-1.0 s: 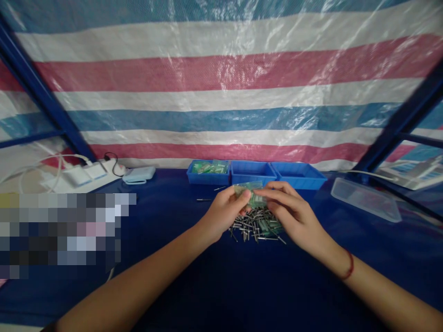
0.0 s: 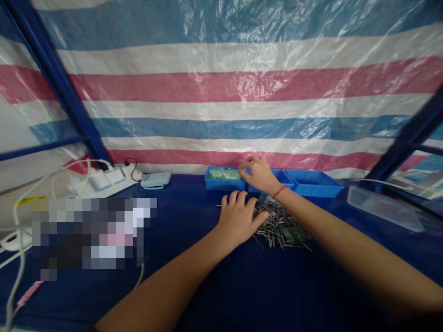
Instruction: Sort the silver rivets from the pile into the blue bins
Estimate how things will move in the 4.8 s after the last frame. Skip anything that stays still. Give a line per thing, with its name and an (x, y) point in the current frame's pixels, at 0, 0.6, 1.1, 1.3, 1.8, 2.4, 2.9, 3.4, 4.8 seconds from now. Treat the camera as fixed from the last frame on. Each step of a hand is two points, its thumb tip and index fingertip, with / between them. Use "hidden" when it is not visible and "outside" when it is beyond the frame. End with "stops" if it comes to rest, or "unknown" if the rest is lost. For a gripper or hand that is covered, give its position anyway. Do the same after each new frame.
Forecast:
small green plastic packet: (263, 197) (264, 197) (264, 192) (268, 193) (271, 196) (283, 189) (231, 166) hidden hidden
left hand: (267, 213)/(257, 201) (264, 216)/(256, 207) (264, 196)/(264, 193) (266, 197)/(264, 200) (269, 191)/(266, 199) (263, 205)/(270, 186) (263, 215)/(266, 210) (262, 214)/(265, 209) (263, 188)/(274, 202)
right hand: (241, 169)/(238, 170) (269, 196)/(268, 198) (269, 197)/(270, 196) (268, 202)/(268, 200) (282, 195)/(271, 197) (285, 183)/(279, 181) (232, 166)/(228, 161) (279, 194)/(283, 201) (290, 206)/(281, 205)

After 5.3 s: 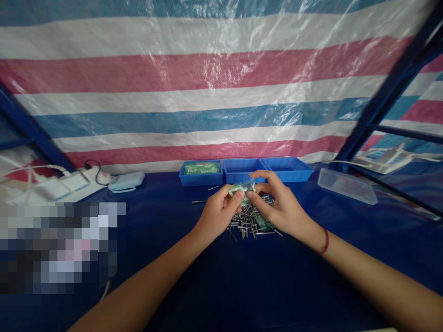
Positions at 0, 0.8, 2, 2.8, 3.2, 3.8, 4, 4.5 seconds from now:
small green plastic packet: (242, 189) (194, 169) hidden hidden hidden hidden hidden hidden
small green plastic packet: (264, 222) (264, 222) (266, 218) (264, 205) (264, 191) (254, 188) (253, 191) (229, 165)
left hand: (243, 193)/(244, 197) (200, 169)/(194, 157) (266, 230)/(264, 213) (283, 259)/(279, 243) (269, 218)/(262, 206) (241, 182)/(252, 203) (248, 184)/(252, 195) (213, 170)/(213, 162)
right hand: (249, 195)/(248, 178) (276, 191)/(273, 193) (275, 224)/(268, 223) (269, 199)/(265, 202) (268, 182)/(271, 193) (258, 190)/(256, 191) (266, 191)/(254, 197) (236, 164)/(230, 163)

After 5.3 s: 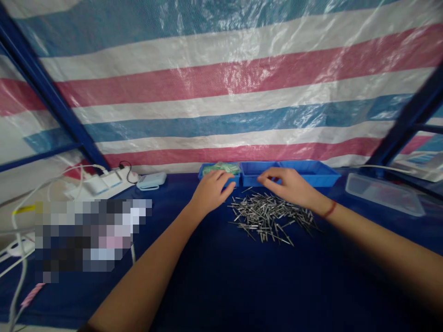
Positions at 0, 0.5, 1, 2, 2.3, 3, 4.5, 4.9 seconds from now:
pile of silver rivets: (269, 216) (262, 214) (257, 210) (272, 212) stops
silver rivet: hidden hidden hidden (261, 199) (264, 197) (277, 172) hidden hidden
left hand: (235, 185)/(235, 179) (260, 218)/(253, 196) (262, 226)/(256, 193) (263, 203)/(262, 204) (262, 201)/(262, 200) (260, 201)/(264, 200) (262, 204)/(262, 203) (266, 202)/(265, 202)
right hand: (259, 178)/(257, 184) (264, 231)/(260, 196) (259, 205)/(253, 200) (266, 201)/(261, 199) (267, 199)/(265, 197) (282, 170)/(280, 170) (270, 208)/(262, 203) (270, 200)/(268, 202)

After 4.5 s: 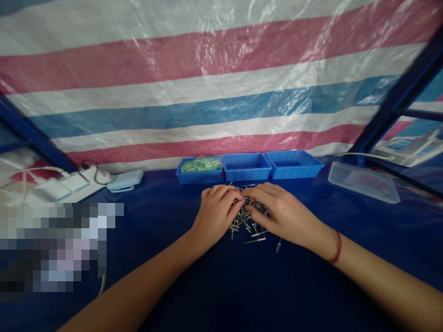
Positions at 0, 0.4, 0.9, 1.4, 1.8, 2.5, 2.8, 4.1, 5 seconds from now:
silver rivet: hidden (244, 199) (245, 202) (246, 208) (262, 166) hidden hidden hidden hidden
left hand: (241, 203)/(242, 202) (244, 202)/(243, 202) (244, 207)/(245, 210) (246, 211)/(245, 209) (239, 208)/(239, 196) (226, 207)/(229, 201) (227, 214)/(232, 206) (243, 211)/(242, 212) (251, 215)/(252, 215)
right hand: (249, 208)/(241, 202) (246, 201)/(245, 203) (249, 206)/(246, 204) (250, 212)/(243, 215) (264, 173)/(260, 179) (261, 198)/(257, 203) (260, 201)/(254, 205) (256, 208)/(252, 211) (258, 215)/(252, 212)

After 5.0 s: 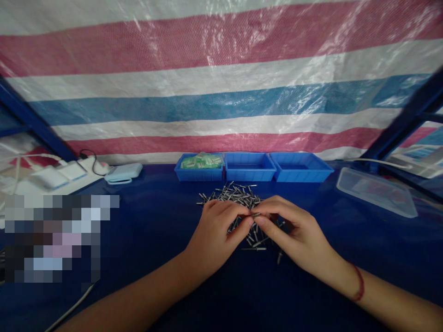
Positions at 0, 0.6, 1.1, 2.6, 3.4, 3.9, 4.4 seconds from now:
silver rivet: (253, 215) (250, 195) hidden hidden hidden hidden hidden
silver rivet: hidden hidden hidden (250, 209) (250, 210) (260, 170) hidden
left hand: (250, 220)/(251, 220) (246, 216)/(245, 195) (238, 218)/(249, 216) (249, 212)/(252, 216) (246, 215)/(250, 213) (244, 217)/(248, 199) (234, 223)/(242, 219)
right hand: (258, 221)/(252, 217) (259, 201)/(251, 200) (259, 188)/(256, 184) (253, 215)/(249, 213) (255, 214)/(249, 209) (265, 175)/(260, 173) (260, 191)/(261, 182)

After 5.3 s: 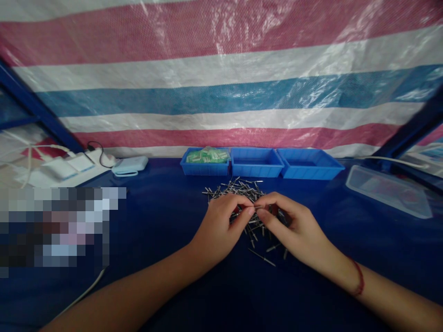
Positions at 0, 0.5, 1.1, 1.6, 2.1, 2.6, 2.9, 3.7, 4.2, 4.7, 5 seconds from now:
silver rivet: (255, 207) (256, 208) (270, 174) hidden hidden hidden hidden hidden hidden hidden hidden
left hand: (251, 209)/(253, 211) (253, 211)/(255, 211) (250, 208)/(249, 188) (240, 209)/(248, 205) (243, 213)/(247, 214) (232, 214)/(238, 216) (237, 213)/(240, 210) (247, 209)/(249, 209) (266, 195)/(269, 196) (266, 199)/(265, 194) (256, 195)/(260, 193)
right hand: (259, 210)/(256, 211) (260, 213)/(256, 209) (276, 180)/(270, 177) (280, 179)/(276, 174) (277, 179)/(275, 163) (272, 187)/(270, 167) (270, 191)/(260, 176) (266, 198)/(258, 196) (270, 185)/(263, 187) (268, 189)/(262, 188) (264, 196)/(262, 187)

